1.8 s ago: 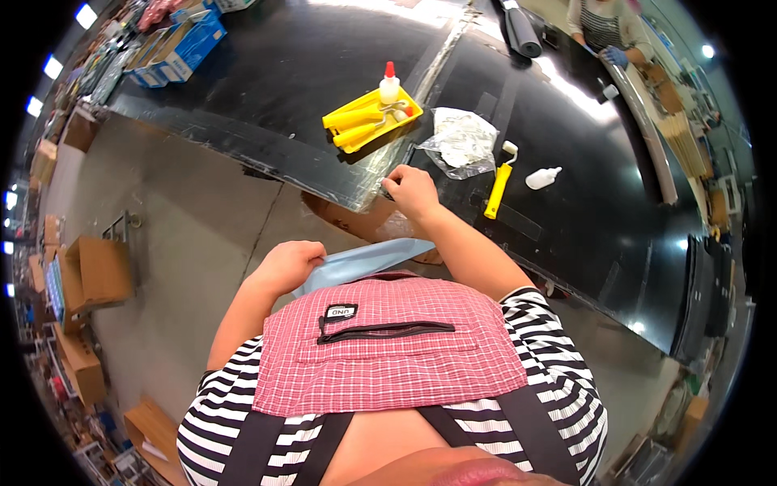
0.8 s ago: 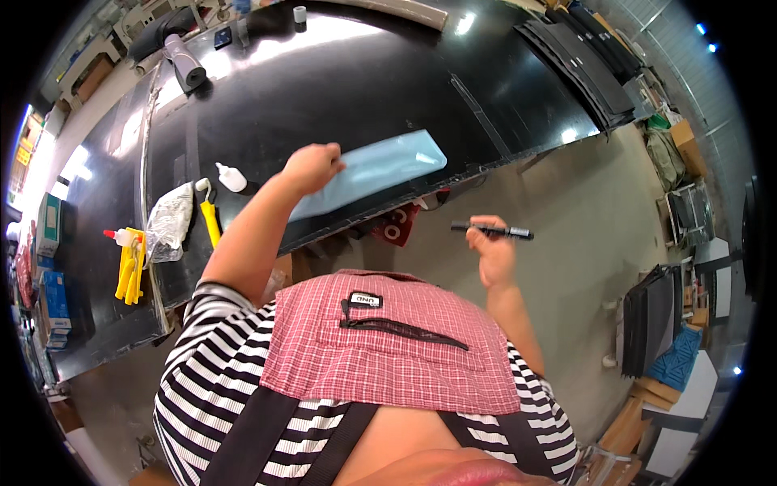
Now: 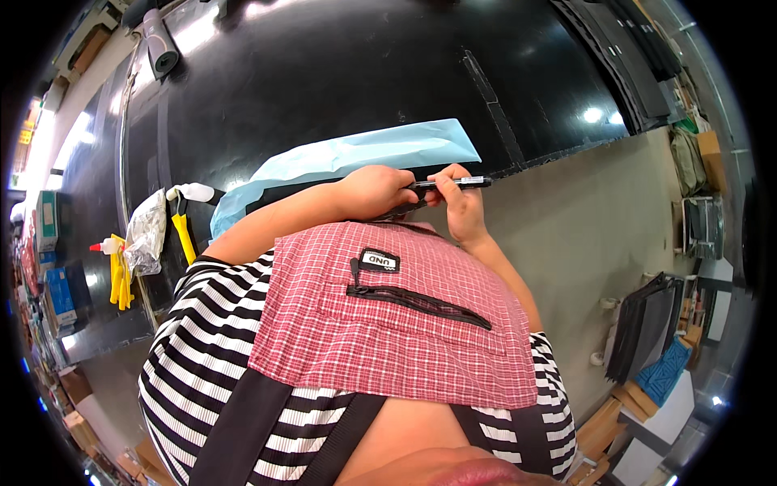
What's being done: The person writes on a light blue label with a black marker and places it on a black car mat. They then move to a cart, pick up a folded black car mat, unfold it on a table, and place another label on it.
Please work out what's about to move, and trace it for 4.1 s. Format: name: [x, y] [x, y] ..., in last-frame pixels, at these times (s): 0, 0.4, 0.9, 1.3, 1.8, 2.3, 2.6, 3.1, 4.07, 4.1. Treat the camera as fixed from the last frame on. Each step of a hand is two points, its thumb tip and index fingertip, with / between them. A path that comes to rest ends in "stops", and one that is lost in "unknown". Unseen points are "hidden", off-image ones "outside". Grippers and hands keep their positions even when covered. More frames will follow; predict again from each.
black marker: [454, 183] [511, 155] [479, 119] [445, 147] [452, 158] [447, 160] [445, 163] [452, 161] [448, 137] [444, 136]
black marker cap: [418, 186] [352, 169] [322, 129] [351, 151] [385, 178] [385, 180] hidden hidden [383, 148] [386, 144]
left hand: [416, 198]/[403, 192] [346, 173]/[344, 165] [327, 139]/[316, 133] [334, 144]/[331, 139] [389, 184]/[383, 177] [389, 184]/[383, 178] unknown
right hand: [441, 176]/[434, 182] [488, 150]/[493, 132] [465, 128]/[468, 112] [437, 141]/[427, 143] [437, 153]/[443, 152] [435, 157]/[441, 157] [431, 162]/[438, 163] [437, 158]/[442, 160] [439, 139]/[435, 126] [436, 139]/[432, 125]

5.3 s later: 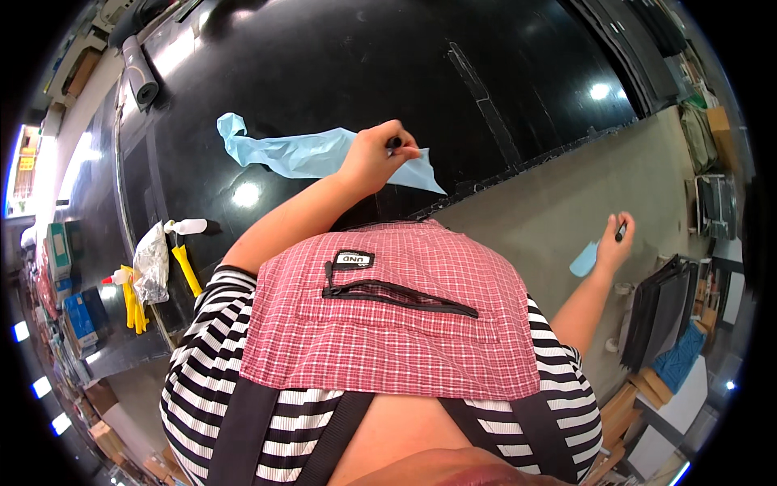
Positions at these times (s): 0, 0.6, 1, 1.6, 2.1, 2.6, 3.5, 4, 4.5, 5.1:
black marker: [622, 230] [488, 149] [451, 148] [440, 150] [444, 155] [446, 155] [456, 154] [456, 156] [462, 151] [462, 150]
black marker cap: [393, 143] [381, 166] [387, 170] [386, 177] stops
long light blue backing strip: [323, 152] [363, 150] [356, 155] [351, 161] [351, 163] [349, 163] stops
left hand: [415, 153]/[400, 149] [387, 168]/[380, 162] [392, 175]/[383, 170] [391, 182]/[383, 176] [392, 184]/[384, 178] unknown
right hand: [609, 214]/[618, 212] [472, 151]/[485, 128] [439, 146]/[436, 138] [426, 147]/[432, 145] [430, 152]/[436, 149] [434, 153]/[439, 152] [443, 151]/[447, 150] [442, 154]/[447, 154] [449, 147]/[454, 145] [450, 147]/[455, 145]

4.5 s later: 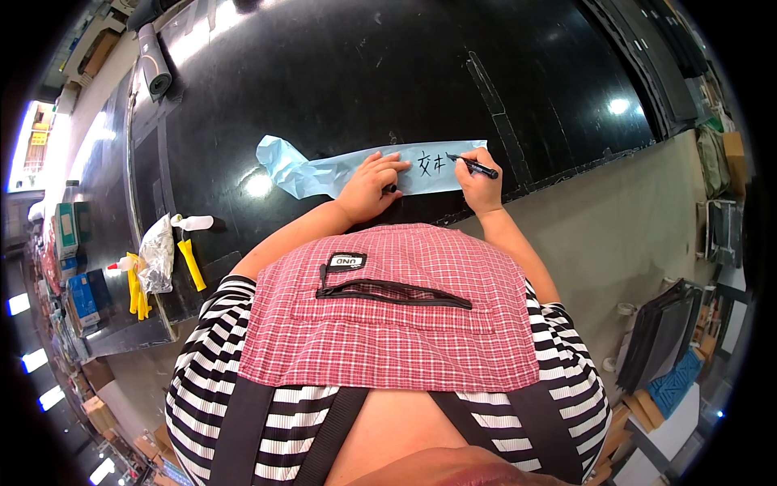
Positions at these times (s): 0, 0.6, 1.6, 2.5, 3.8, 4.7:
black marker: [472, 165] [473, 165] [475, 172] [445, 187] [406, 149] [272, 142]
black marker cap: [390, 189] [390, 188] [389, 189] [405, 185] [374, 149] [259, 170]
long light blue backing strip: [354, 169] [353, 168] [351, 168] [350, 170] [305, 170] [280, 213]
light blue handwritten label: hidden hidden hidden hidden [418, 184] [520, 174]
right hand: [459, 161]/[465, 159] [460, 161]/[465, 159] [459, 169]/[464, 169] [422, 188]/[426, 183] [398, 159]/[398, 158] [551, 143]/[540, 139]

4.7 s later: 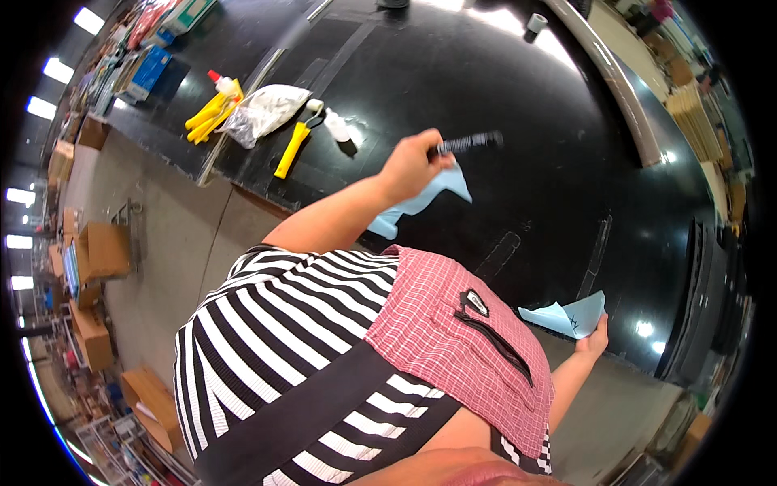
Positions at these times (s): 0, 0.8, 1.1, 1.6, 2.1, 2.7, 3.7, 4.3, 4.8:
black marker: [467, 143] [608, 300] [617, 381] [656, 375] [682, 350] [689, 314] [697, 289] [698, 306] [700, 326]
black marker cap: [437, 151] [583, 306] [599, 379] [643, 375] [671, 355] [682, 326] hidden hidden hidden
long light blue backing strip: [422, 197] [370, 151] stops
light blue handwritten label: [567, 317] [584, 360] [608, 411] [639, 409] [672, 382] [682, 349] [687, 325] [692, 325] [694, 328]
left hand: [448, 161]/[438, 157] [581, 328]/[577, 317] [587, 398]/[594, 384] [631, 392]/[639, 380] [667, 368]/[668, 359] [682, 331]/[680, 332] [690, 310]/[683, 303] [693, 310]/[698, 303] [690, 335]/[694, 324]
right hand: [604, 314]/[599, 305] [611, 374]/[611, 367] [618, 426]/[619, 420] [637, 432]/[639, 423] [640, 419]/[640, 416] [676, 353]/[685, 348] [727, 360]/[728, 355] unknown

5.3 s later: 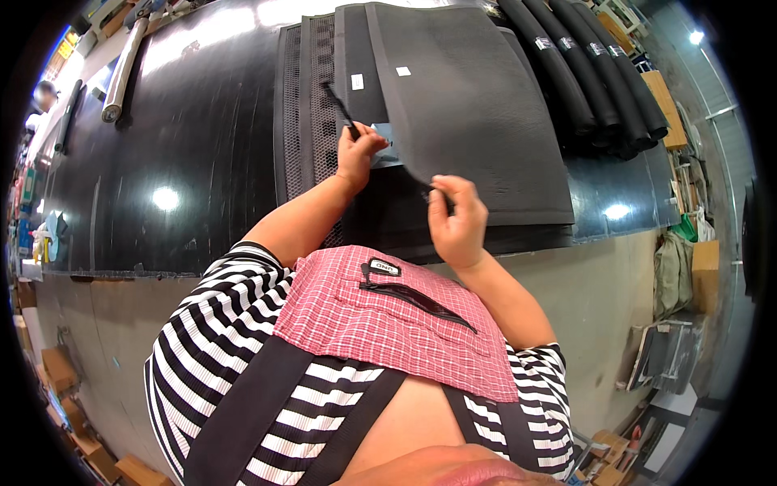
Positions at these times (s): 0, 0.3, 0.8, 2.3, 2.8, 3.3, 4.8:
black marker: [340, 109] [270, 116] [377, 162] [106, 325] [75, 316] [48, 250] hidden
black marker cap: [353, 131] [291, 134] [367, 183] [116, 341] hidden hidden hidden
left hand: [374, 134]/[365, 134] [313, 127]/[304, 135] [365, 190]/[366, 208] [118, 347]/[121, 339] [96, 351]/[98, 344] [83, 343]/[86, 341] [217, 472]/[224, 468]
right hand: [435, 191]/[439, 181] [403, 234]/[414, 211] [438, 284]/[440, 276] [126, 325]/[126, 320] [77, 322]/[80, 324] [53, 269]/[55, 271] [201, 457]/[204, 455]

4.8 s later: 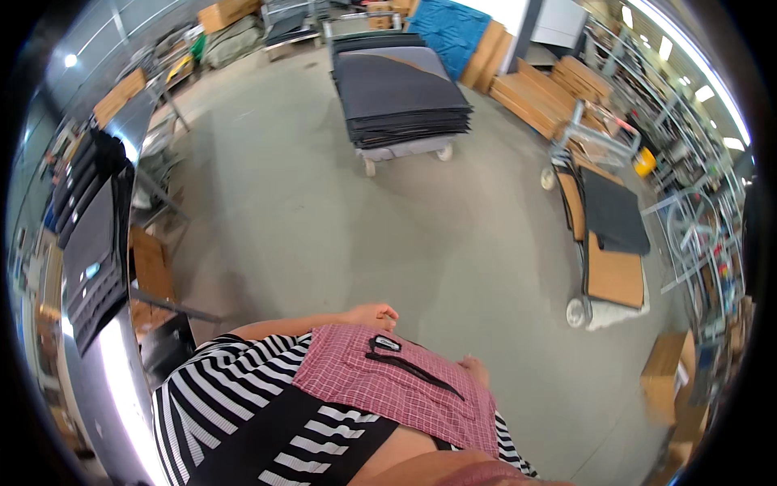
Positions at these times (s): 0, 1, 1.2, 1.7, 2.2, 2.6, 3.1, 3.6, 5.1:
metal cart stacked with car mats: [398, 92] [398, 92] [398, 92] [398, 92] [398, 92] [398, 92] [398, 92] [386, 87] [388, 79]
left hand: [394, 324]/[394, 319] [329, 139]/[330, 141] [306, 126]/[306, 129] [281, 102]/[279, 106] [316, 62]/[318, 63] [317, 54]/[318, 55] [324, 26]/[322, 21] [334, 27]/[329, 35] [337, 30]/[337, 30]
right hand: [462, 361]/[462, 359] [434, 190]/[432, 193] [416, 159]/[416, 160] [354, 100]/[354, 103] [379, 131]/[380, 134] [381, 81]/[384, 84] [320, 120]/[323, 125] [326, 79]/[330, 85] [305, 97]/[306, 105]

